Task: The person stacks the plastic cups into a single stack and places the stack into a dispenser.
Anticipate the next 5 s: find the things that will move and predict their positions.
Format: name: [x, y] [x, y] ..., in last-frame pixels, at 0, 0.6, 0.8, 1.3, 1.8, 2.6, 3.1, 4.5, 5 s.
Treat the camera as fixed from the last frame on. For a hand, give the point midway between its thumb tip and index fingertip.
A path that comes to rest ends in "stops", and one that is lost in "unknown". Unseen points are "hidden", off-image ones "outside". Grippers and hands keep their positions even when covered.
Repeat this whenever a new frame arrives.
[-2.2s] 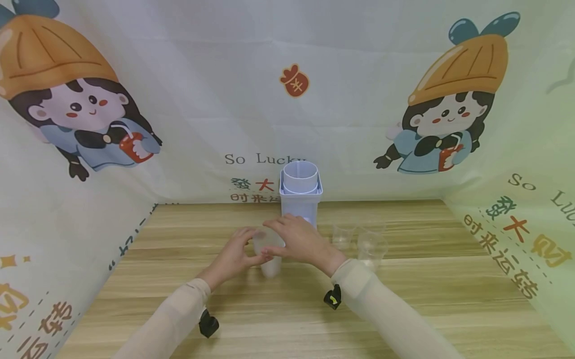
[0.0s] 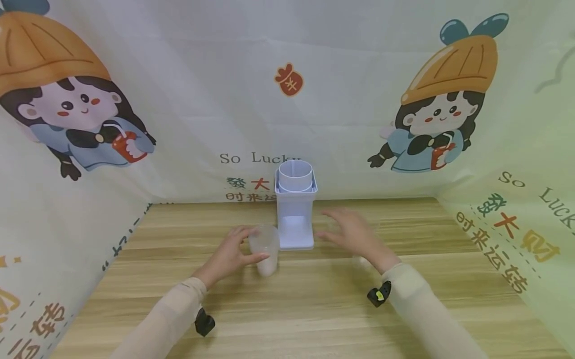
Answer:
clear plastic cup: [365, 248] [365, 248] [365, 248] [365, 248] [363, 249] [360, 247] [356, 243] [327, 237] [316, 238]
right hand: [311, 219] [341, 221] [348, 224] [354, 231] [353, 234] [352, 229] [347, 226] [316, 223] [306, 223]

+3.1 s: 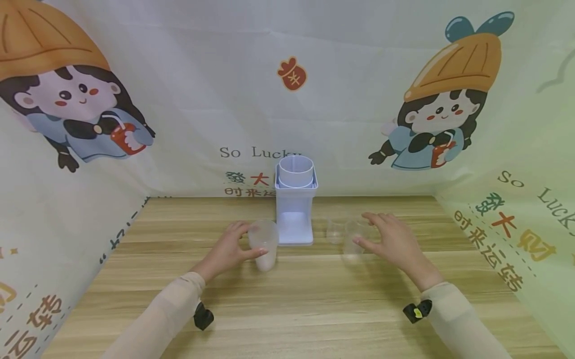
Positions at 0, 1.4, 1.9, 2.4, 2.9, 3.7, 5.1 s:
clear plastic cup: [356, 240] [327, 233] [317, 234] [305, 238] [300, 240] [298, 227] [273, 209]
right hand: [347, 223] [316, 219] [306, 220] [297, 223] [292, 225] [290, 212] [271, 195]

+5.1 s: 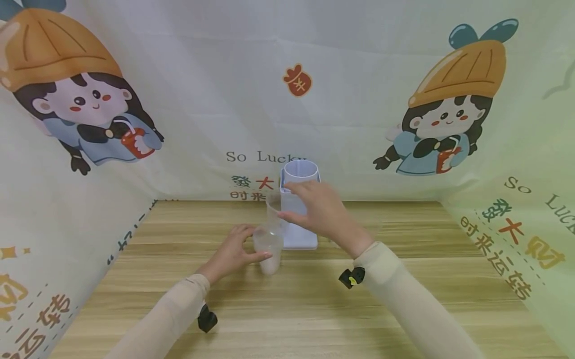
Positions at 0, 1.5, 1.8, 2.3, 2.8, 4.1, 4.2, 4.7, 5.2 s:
clear plastic cup: [278, 212] [271, 229] [270, 233] [269, 240] [269, 242] stops
right hand: [276, 199] [260, 219] [260, 222] [260, 227] [260, 229] [296, 224] [302, 223] [330, 219] [352, 218]

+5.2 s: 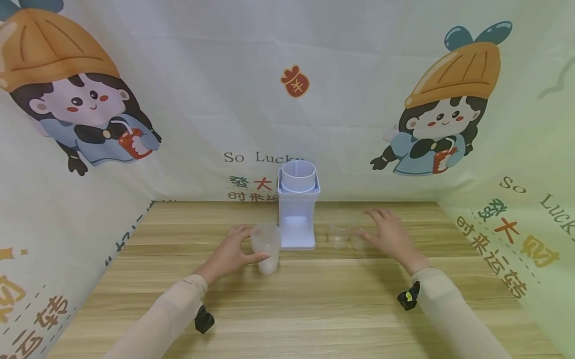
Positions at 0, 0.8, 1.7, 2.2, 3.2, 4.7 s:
clear plastic cup: [361, 235] [362, 236] [366, 237] [366, 235] [365, 235] [339, 239]
right hand: [349, 218] [353, 217] [356, 217] [358, 216] [357, 216] [328, 224]

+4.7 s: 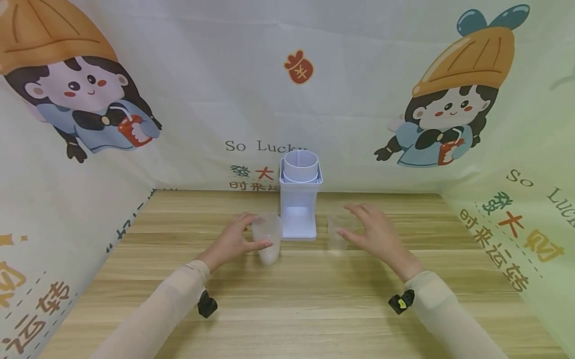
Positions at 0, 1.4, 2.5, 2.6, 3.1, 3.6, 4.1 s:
clear plastic cup: [341, 231] [315, 233] [303, 234] [302, 233] [302, 225] [302, 215] [300, 209]
right hand: [330, 215] [306, 220] [295, 222] [295, 221] [295, 213] [296, 203] [295, 197]

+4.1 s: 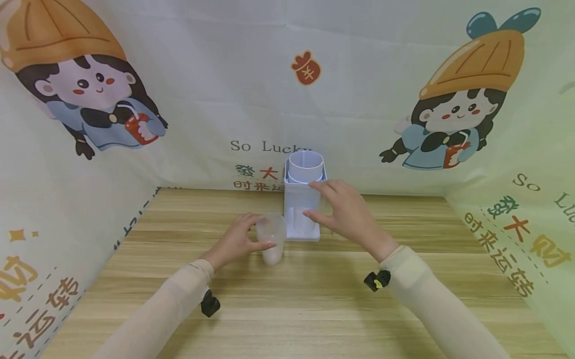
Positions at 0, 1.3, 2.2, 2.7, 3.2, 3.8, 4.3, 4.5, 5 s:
clear plastic cup: [305, 209] [274, 205] [271, 222] [270, 228] [271, 233] stops
right hand: [299, 197] [269, 194] [264, 211] [262, 215] [262, 218] [263, 220] [273, 219] [280, 218] [302, 211]

